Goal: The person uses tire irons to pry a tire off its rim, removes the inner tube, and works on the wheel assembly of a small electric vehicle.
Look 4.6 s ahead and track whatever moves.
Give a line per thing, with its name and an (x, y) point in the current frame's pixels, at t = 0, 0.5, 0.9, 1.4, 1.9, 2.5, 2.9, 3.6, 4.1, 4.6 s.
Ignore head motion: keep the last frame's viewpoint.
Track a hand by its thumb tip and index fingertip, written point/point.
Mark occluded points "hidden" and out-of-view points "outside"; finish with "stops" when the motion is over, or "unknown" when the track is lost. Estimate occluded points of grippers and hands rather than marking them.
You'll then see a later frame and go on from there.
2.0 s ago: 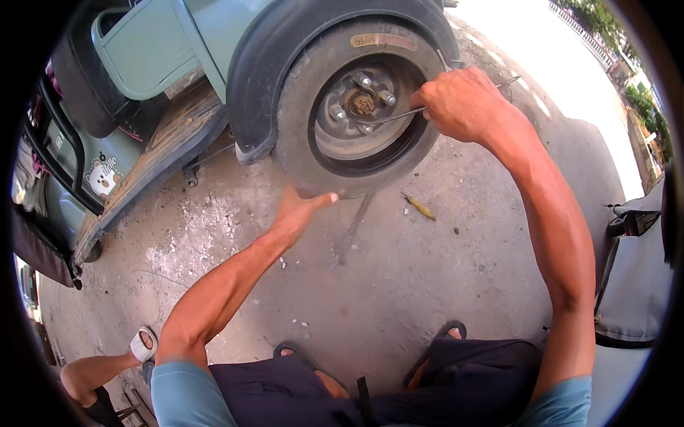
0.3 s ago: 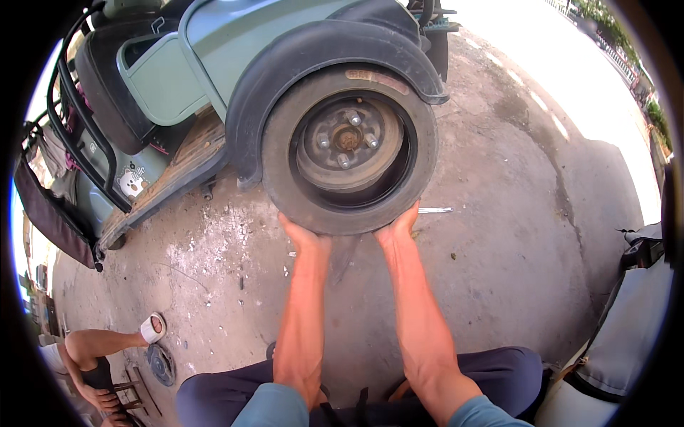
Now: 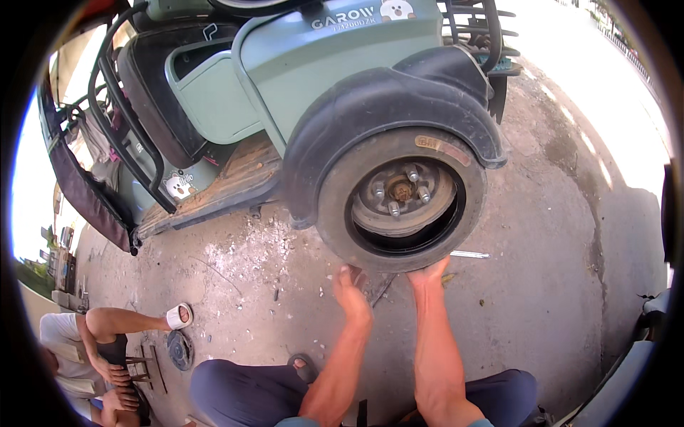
black rubber tire: (402, 199) (385, 205) (397, 210) (403, 208) (401, 217) (402, 220) (395, 219) (396, 206) (399, 221) (397, 219)
left hand: (340, 267)/(345, 256) (349, 224)/(311, 204) (372, 257)/(368, 249) (374, 248)/(378, 245) (375, 260)/(379, 253) (368, 252)/(368, 248) (343, 253)/(345, 242) (342, 232)/(341, 235) (339, 247)/(342, 258) (338, 251)/(344, 249)
right hand: (444, 234)/(426, 219) (436, 234)/(417, 219) (441, 243)/(422, 231) (464, 215)/(440, 209) (469, 216)/(447, 212) (475, 216)/(453, 210) (469, 211)/(450, 206) (460, 216)/(437, 210) (475, 220)/(448, 215) (484, 228)/(456, 221)

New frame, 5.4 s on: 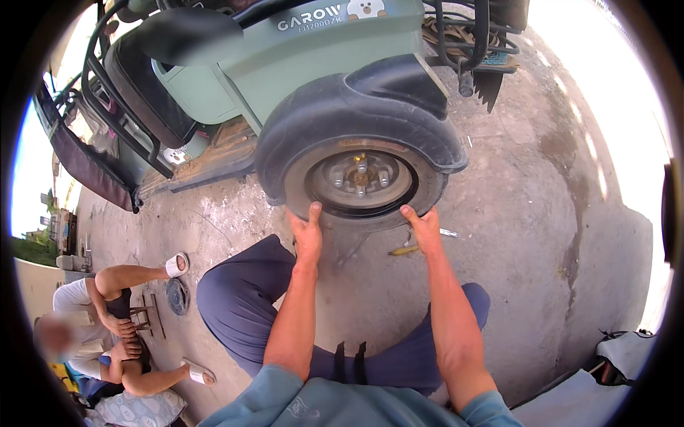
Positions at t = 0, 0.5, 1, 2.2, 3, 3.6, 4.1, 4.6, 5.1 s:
black rubber tire: (363, 183) (362, 201) (364, 187) (353, 187) (384, 179) (365, 188) (348, 210) (347, 236) (361, 265)
left hand: (321, 203)/(292, 196) (310, 213)/(293, 209) (301, 190)/(243, 175) (335, 142)/(311, 92) (383, 128)/(349, 82) (343, 147)/(314, 92) (287, 149)/(265, 120) (280, 158)/(262, 127) (241, 173)/(224, 150)
right hand: (401, 209)/(411, 194) (404, 228)/(416, 214) (420, 184)/(436, 163) (423, 195)/(428, 182) (449, 161)/(455, 157) (405, 222)/(414, 207) (393, 223)/(412, 201) (385, 293)/(414, 266) (424, 306)/(447, 276)

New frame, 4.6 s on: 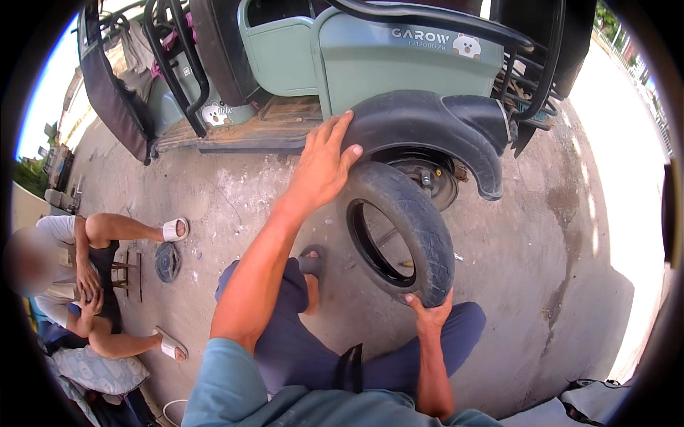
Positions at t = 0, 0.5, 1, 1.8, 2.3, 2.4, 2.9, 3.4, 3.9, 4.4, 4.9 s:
black rubber tire: (395, 235) (410, 266) (225, 229) (247, 228) stops
metal wheel rim with brass valve: (425, 179) (425, 179) (425, 179) (413, 183) (413, 182) (411, 183) (418, 182) (413, 186) stops
left hand: (356, 146)/(344, 112) (323, 148)/(309, 120) (315, 160)/(309, 144) (360, 184)/(362, 175) (361, 186)/(364, 175) (374, 192)/(378, 175) (401, 184)/(415, 154) (392, 165)/(413, 143) (402, 165)/(414, 144) stops
right hand: (407, 295)/(436, 276) (445, 311)/(467, 288) (281, 260)/(275, 227) (419, 170)/(420, 172) (424, 171)/(415, 176) (430, 174)/(422, 177) (442, 171)/(433, 182) (439, 179)/(432, 185) (445, 173)/(435, 187) (451, 176)/(437, 187) (456, 180)/(445, 187)

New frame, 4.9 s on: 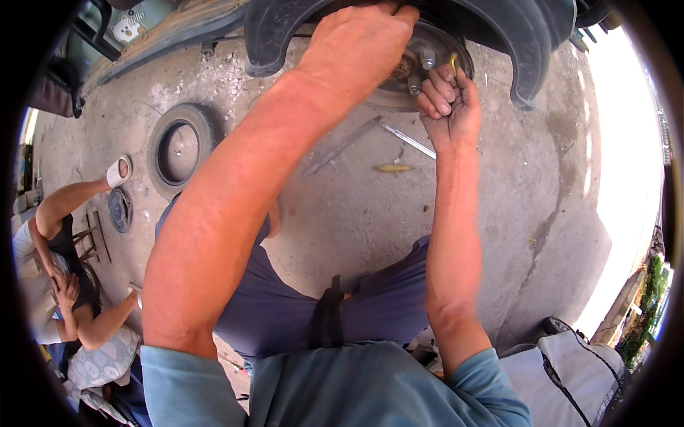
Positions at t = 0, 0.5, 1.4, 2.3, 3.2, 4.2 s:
metal wheel rim with brass valve: (403, 67) (475, 66) outside (427, 23) (411, 47) (413, 64)
left hand: (388, 33)/(403, 14) (365, 31)/(397, 12) (383, 68)/(357, 23) (355, 66)/(337, 31) (332, 53)/(335, 36) (324, 51)/(331, 33)
right hand: (464, 69)/(448, 75) (399, 155)/(399, 154) (452, 58)/(464, 49) (395, 32)/(397, 17) (346, 74)/(357, 50) (337, 58)/(344, 58)

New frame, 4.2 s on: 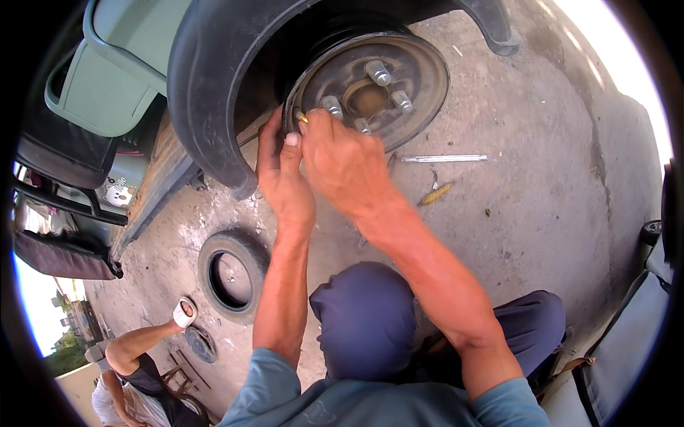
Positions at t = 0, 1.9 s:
left hand: (291, 134)/(287, 111) (336, 148)/(313, 135)
right hand: (307, 133)/(314, 129) (457, 109)/(465, 100)

